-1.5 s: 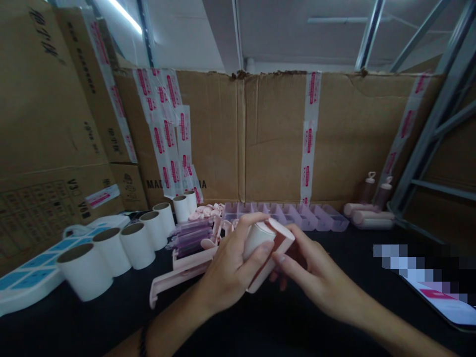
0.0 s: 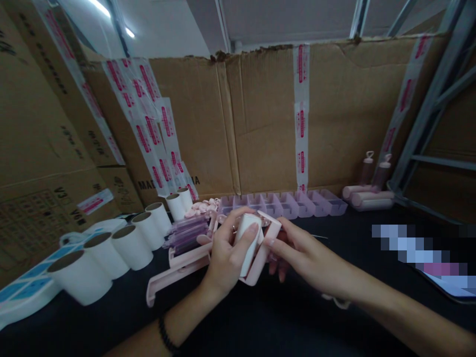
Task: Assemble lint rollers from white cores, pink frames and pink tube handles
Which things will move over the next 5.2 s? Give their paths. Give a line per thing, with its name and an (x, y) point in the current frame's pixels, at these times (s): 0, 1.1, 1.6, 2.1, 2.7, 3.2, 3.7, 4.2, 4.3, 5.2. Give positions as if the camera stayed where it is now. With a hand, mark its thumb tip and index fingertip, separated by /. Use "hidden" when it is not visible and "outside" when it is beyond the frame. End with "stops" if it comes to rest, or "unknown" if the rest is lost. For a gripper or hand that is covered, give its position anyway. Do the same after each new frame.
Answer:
white paper roll: (247, 241) (222, 229) (211, 223) (243, 240) (250, 242) (252, 247) (246, 243) (249, 248) (243, 243) (226, 220)
pink roller frame with tube handle: (262, 252) (259, 255) (245, 301) (244, 297) stops
small pink end cap: hidden hidden hidden (261, 224) (265, 232) (267, 240) (263, 231) (231, 210) (216, 203) hidden
left hand: (257, 226)/(255, 215) (223, 204)/(219, 204) (208, 199)/(207, 198) (257, 229)/(248, 215) (265, 246)/(260, 234) (266, 255)/(261, 241) (263, 248)/(256, 235) (263, 264)/(258, 229) (256, 258)/(249, 221) unknown
right hand: (262, 239)/(264, 242) (264, 263)/(259, 253) (262, 303)/(234, 297) (282, 231)/(276, 229) (277, 245)/(268, 227) (280, 256)/(258, 228) (275, 240)/(260, 222) (230, 202)/(234, 201) (212, 199)/(216, 196) (229, 249)/(224, 224)

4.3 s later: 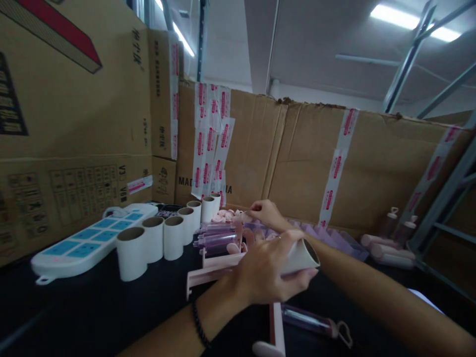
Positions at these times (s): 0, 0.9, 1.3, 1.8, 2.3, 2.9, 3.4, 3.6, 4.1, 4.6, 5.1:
white paper roll: (299, 257) (278, 232) (271, 224) (273, 224) (273, 224) (270, 229) (200, 203) (136, 247) (146, 273) (157, 256) (167, 250)
small pink end cap: hidden (272, 247) (286, 240) (289, 239) (293, 241) (287, 246) (264, 222) (244, 210) hidden hidden hidden
right hand: (247, 209)/(248, 207) (279, 259)/(279, 235) (288, 249)/(287, 229) (292, 247)/(288, 227) (293, 248)/(287, 224) (290, 240)/(281, 235) (264, 213)/(263, 212) (246, 201)/(247, 197) (234, 208)/(235, 201) (301, 266)/(294, 261) (311, 332)/(299, 309)

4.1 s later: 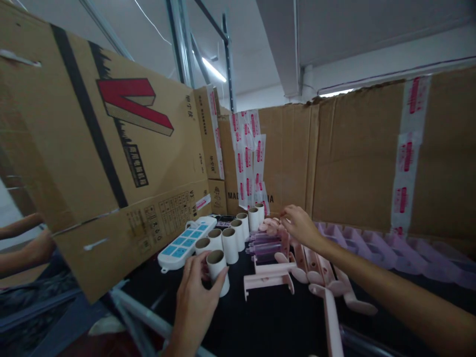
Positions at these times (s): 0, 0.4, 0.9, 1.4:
white paper roll: (217, 270) (222, 258) (228, 254) (239, 251)
pink roller frame with tube handle: (332, 323) (332, 323) (332, 328) (362, 296)
left hand: (223, 266)/(211, 253) (226, 256)/(215, 241) (232, 254)/(219, 241) (258, 275)/(258, 271)
right hand: (277, 216)/(277, 209) (356, 281)/(346, 275) outside/(362, 327) (398, 315)/(376, 309)

